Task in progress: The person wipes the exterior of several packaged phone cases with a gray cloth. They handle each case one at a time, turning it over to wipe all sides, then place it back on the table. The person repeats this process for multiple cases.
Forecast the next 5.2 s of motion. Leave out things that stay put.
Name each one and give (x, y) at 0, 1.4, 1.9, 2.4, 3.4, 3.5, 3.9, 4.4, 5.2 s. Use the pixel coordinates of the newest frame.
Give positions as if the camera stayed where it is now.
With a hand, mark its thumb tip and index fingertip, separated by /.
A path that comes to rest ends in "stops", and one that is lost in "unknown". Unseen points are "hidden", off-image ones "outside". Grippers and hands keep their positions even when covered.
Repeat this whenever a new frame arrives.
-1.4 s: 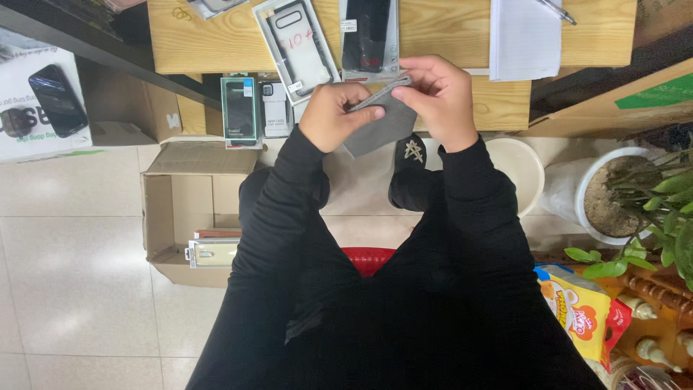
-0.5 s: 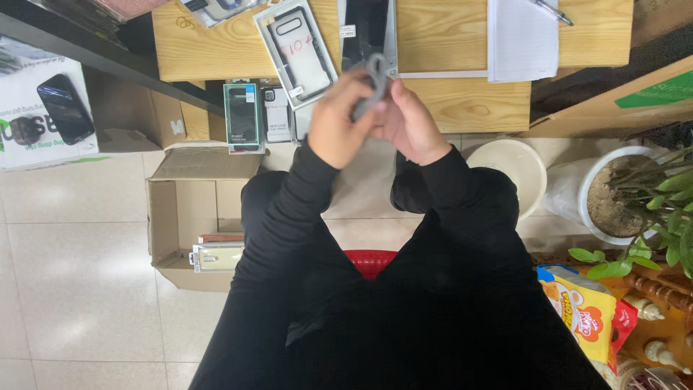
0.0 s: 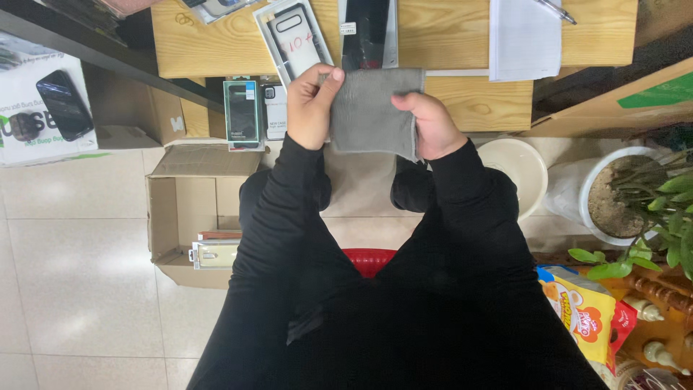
gray cleaning cloth: (374, 112) (429, 72) (460, 64) (386, 78) (394, 128) (426, 99) (389, 94) (367, 109) (411, 107)
white boxed phone case marked S10+: (297, 48) (344, 75) (365, 101) (364, 138) (306, 86) (338, 98) (371, 137) (368, 123) (318, 88)
left hand: (341, 75)/(343, 89) (301, 106)/(330, 79) (327, 92)/(349, 112) (362, 126)/(391, 108) (264, 74)/(319, 51) (303, 85)/(351, 65) (362, 116)/(399, 122) (338, 104)/(375, 89) (308, 99)/(294, 40)
right hand: (396, 106)/(386, 102) (453, 64)/(442, 63) (441, 96)/(475, 52) (360, 158)/(359, 95) (436, 131)/(405, 111) (458, 126)/(445, 79) (388, 140)/(388, 81) (351, 161)/(343, 117) (428, 127)/(424, 116)

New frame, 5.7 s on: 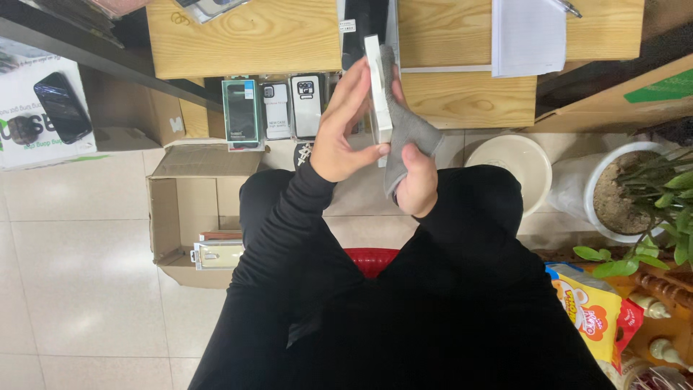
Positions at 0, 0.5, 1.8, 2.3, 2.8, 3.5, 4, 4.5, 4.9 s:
gray cleaning cloth: (409, 132) (418, 106) (429, 85) (384, 83) (335, 157) (383, 84) (352, 121) (326, 152) (444, 85)
white boxed phone case marked S10+: (378, 95) (393, 107) (370, 122) (368, 139) (320, 99) (363, 132) (345, 109) (284, 83) (346, 96)
left hand: (393, 147)/(369, 77) (402, 166)/(388, 98) (336, 117)/(374, 99) (349, 112)/(386, 93) (267, 77)/(322, 56) (350, 105)/(373, 112) (303, 89)/(359, 79) (222, 69)/(278, 37) (305, 70)/(342, 57)
right hand: (408, 147)/(396, 97) (422, 123)/(404, 66) (452, 98)/(450, 70) (372, 144)/(357, 95) (321, 211)/(298, 184) (378, 151)/(358, 101) (337, 180)/(318, 140) (340, 196)/(313, 168) (478, 105)/(460, 74)

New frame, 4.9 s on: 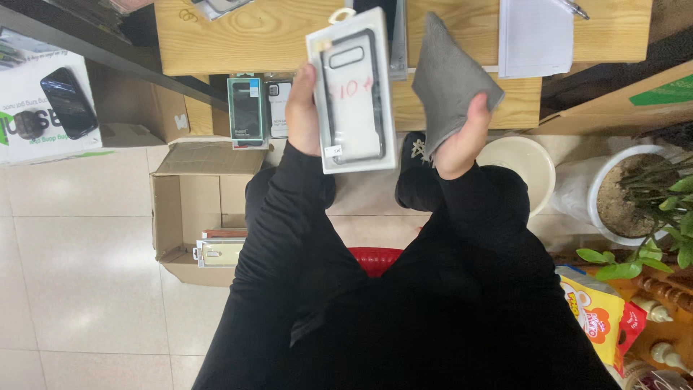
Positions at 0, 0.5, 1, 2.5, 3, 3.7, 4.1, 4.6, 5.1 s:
gray cleaning cloth: (450, 85) (388, 148) (412, 184) (370, 184) (414, 112) (400, 96) (393, 96) (419, 108) (399, 114)
white boxed phone case marked S10+: (353, 94) (369, 118) (339, 88) (323, 87) (315, 82) (374, 105) (365, 99) (367, 95) (355, 88)
left hand: (313, 69)/(350, 56) (342, 84)/(361, 74) (317, 76)/(320, 52) (294, 72)/(299, 47) (280, 85)/(324, 47) (393, 132)/(360, 61) (382, 125)/(344, 56) (396, 125)/(340, 62) (385, 119)/(328, 59)
right hand: (485, 105)/(466, 74) (398, 207)/(369, 159) (474, 175)/(420, 144) (387, 231)/(353, 193) (456, 94)/(415, 80) (394, 144)/(384, 94) (391, 144)/(379, 101) (433, 118)/(413, 76) (398, 130)/(390, 90)

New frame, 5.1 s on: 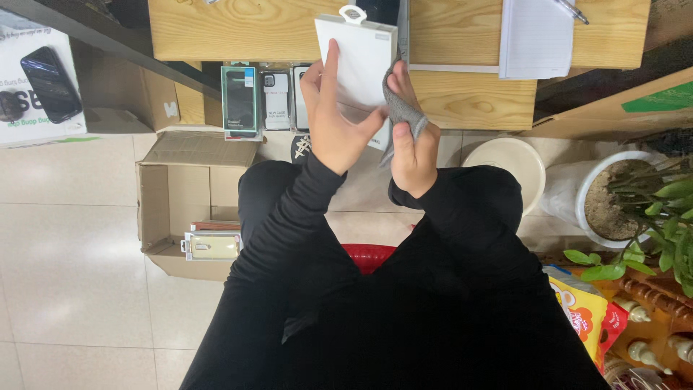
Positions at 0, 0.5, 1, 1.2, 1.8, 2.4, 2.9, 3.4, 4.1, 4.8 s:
gray cleaning cloth: (402, 110) (354, 145) (411, 97) (398, 94) (420, 88) (346, 129) (390, 126) (355, 120) (349, 140) (382, 122)
white boxed phone case marked S10+: (356, 82) (304, 73) (325, 75) (344, 82) (360, 79) (299, 76) (280, 89) (294, 91) (287, 88) (283, 92)
left hand: (386, 115)/(330, 51) (300, 55)/(268, 43) (337, 63)/(282, 35) (378, 93)/(308, 50) (384, 102)/(320, 54) (281, 66)/(272, 58) (224, 87)/(259, 61) (250, 86)/(311, 65) (238, 94)/(266, 59) (234, 113)/(250, 62)
right hand: (400, 127)/(394, 85) (344, 163)/(334, 135) (450, 73)/(449, 114) (408, 87)/(384, 68) (420, 100)/(410, 65) (342, 161)/(335, 140) (411, 130)/(410, 159) (329, 170)/(324, 139) (341, 184)/(342, 148) (403, 124)/(382, 135)

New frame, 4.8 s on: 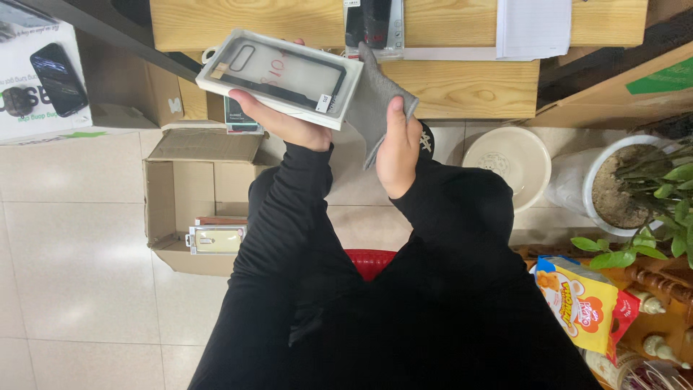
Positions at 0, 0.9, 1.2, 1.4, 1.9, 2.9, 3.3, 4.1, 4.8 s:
gray cleaning cloth: (379, 105) (397, 93) (436, 78) (442, 75) (449, 91) (434, 96) (425, 90) (410, 99) (408, 73)
white boxed phone case marked S10+: (280, 78) (315, 98) (368, 78) (390, 92) (384, 94) (352, 75) (340, 71) (322, 65) (340, 80)
left hand: (232, 98)/(248, 48) (310, 151)/(297, 88) (388, 145)/(350, 53) (404, 144)/(389, 66) (397, 132)/(395, 71) (378, 112)/(373, 59) (373, 104)/(361, 52) (355, 103)/(352, 43) (371, 122)/(384, 59)
right hand: (399, 105)/(380, 119) (427, 86)/(402, 76) (481, 78)/(442, 54) (498, 89)/(459, 44) (483, 99)/(438, 58) (463, 96)/(426, 62) (427, 108)/(406, 70) (412, 104)/(396, 82) (407, 97)/(401, 71)

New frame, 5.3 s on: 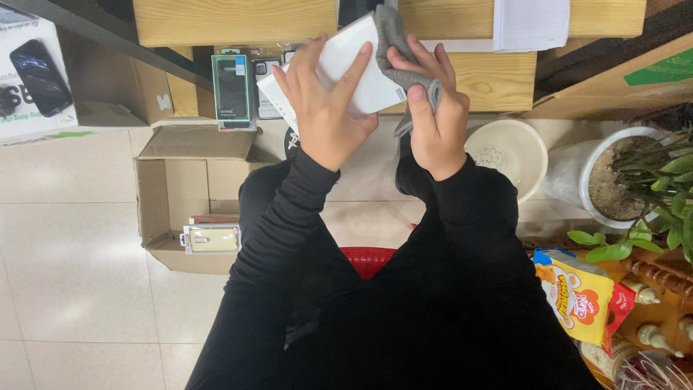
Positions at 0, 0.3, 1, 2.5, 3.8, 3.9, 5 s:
gray cleaning cloth: (406, 70) (420, 93) (427, 91) (429, 100) (438, 102) (439, 101) (445, 103)
white boxed phone case marked S10+: (331, 74) (323, 64) (325, 67) (342, 84) (352, 88) (355, 93) (364, 98)
left hand: (367, 116)/(368, 53) (360, 106)/(348, 42) (358, 103)/(362, 48) (358, 116)/(401, 71) (379, 134)/(399, 80) (376, 126)/(404, 84) (388, 140)/(418, 96)
right hand: (416, 89)/(395, 65) (461, 73)/(415, 67) (457, 107)/(422, 71) (427, 78)/(439, 79) (428, 84)/(440, 88) (432, 78)/(443, 85) (446, 70)/(452, 71)

